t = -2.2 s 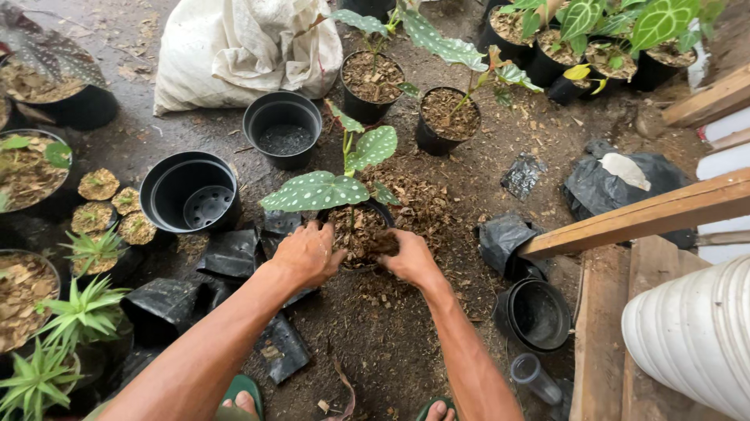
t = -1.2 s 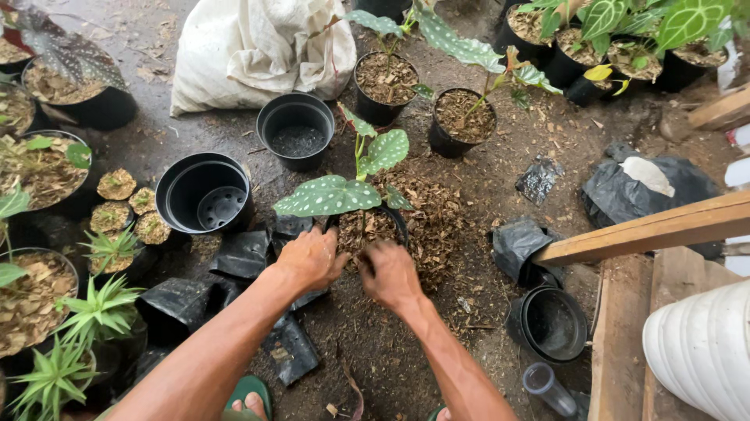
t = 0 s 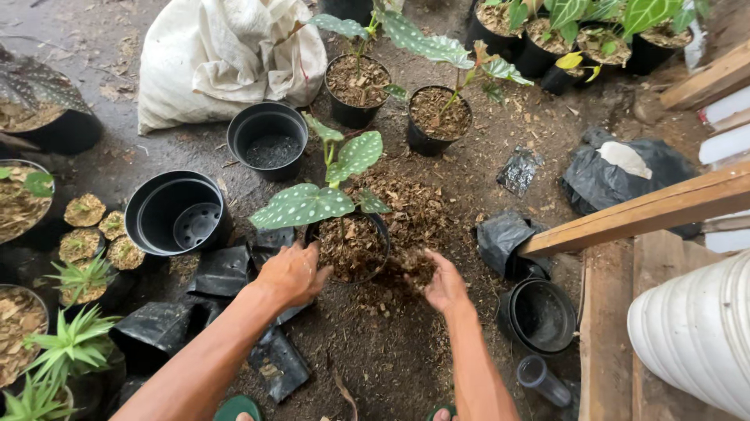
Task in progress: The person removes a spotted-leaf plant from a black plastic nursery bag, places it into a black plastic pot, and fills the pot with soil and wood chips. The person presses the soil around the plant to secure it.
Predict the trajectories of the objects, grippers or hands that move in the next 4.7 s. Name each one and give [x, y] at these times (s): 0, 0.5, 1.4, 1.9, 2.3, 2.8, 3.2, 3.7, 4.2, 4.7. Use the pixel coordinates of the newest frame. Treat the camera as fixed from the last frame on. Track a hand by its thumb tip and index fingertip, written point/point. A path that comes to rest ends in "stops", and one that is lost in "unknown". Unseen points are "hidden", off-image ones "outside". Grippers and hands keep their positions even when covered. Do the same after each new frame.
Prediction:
left hand: [328, 270]/[311, 251] [327, 270]/[309, 252] [328, 273]/[312, 252] [332, 272]/[313, 258] [327, 274]/[311, 256] [328, 286]/[310, 277] [328, 299]/[321, 283] [328, 297]/[328, 274] [332, 280]/[321, 283] [323, 287]/[315, 268]
right hand: [421, 255]/[414, 252] [384, 229]/[380, 216] [358, 253]/[360, 228] [369, 265]/[380, 253] [376, 246]/[380, 245] [364, 233]/[365, 228] [369, 263]/[379, 262] [341, 280]/[349, 281] [390, 250]/[401, 238] [365, 271]/[384, 275]

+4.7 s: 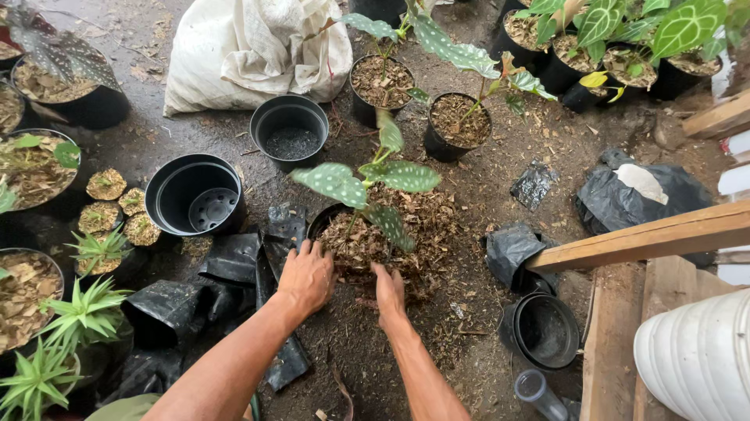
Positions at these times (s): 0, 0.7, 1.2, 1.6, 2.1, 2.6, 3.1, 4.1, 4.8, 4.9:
left hand: [331, 278]/[325, 258] [334, 289]/[328, 276] [336, 297]/[334, 284] [319, 281]/[316, 274] [317, 272]/[319, 238] [327, 276]/[315, 222] [328, 252]/[318, 251] [350, 249]/[351, 218] [362, 263]/[357, 225] [360, 265]/[359, 224]
right hand: [373, 266]/[390, 272] [379, 268]/[386, 266] [347, 301]/[350, 276] [329, 297]/[338, 273] [372, 259]/[382, 247] [375, 234]/[375, 237] [384, 252]/[382, 255] [421, 255]/[420, 255] [422, 244]/[420, 235] [416, 241]/[413, 233]

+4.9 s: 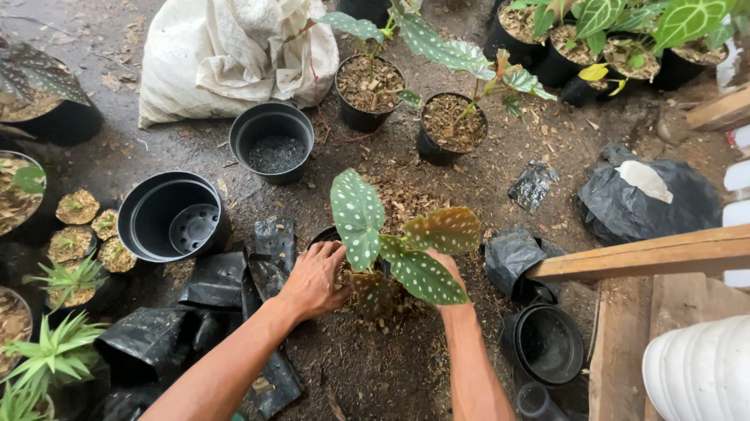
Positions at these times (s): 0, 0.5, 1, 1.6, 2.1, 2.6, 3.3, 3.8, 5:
right hand: [412, 258]/[409, 249] [399, 257]/[394, 251] [391, 259]/[390, 244] [387, 248]/[385, 234] [408, 251]/[412, 246] [400, 294]/[404, 294] [385, 246]/[382, 237] [410, 245]/[407, 242] [407, 263]/[402, 267]

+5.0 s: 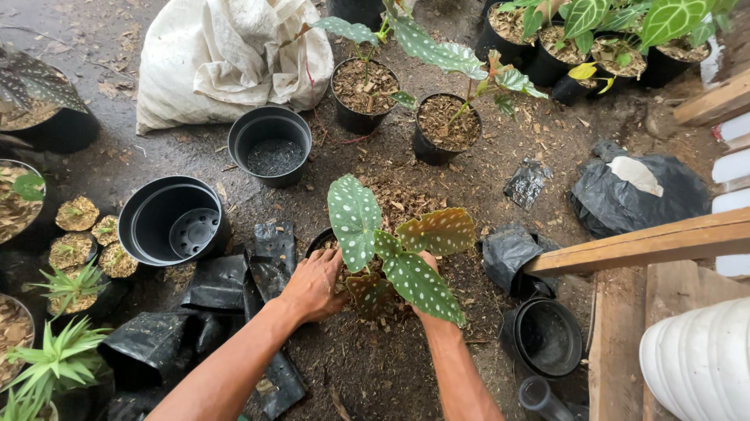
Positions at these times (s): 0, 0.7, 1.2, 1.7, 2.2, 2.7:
right hand: [406, 263]/[401, 267] [385, 289]/[381, 277] [389, 276]/[394, 264] [374, 259]/[377, 265] [386, 273]/[394, 267] [378, 260]/[387, 258]

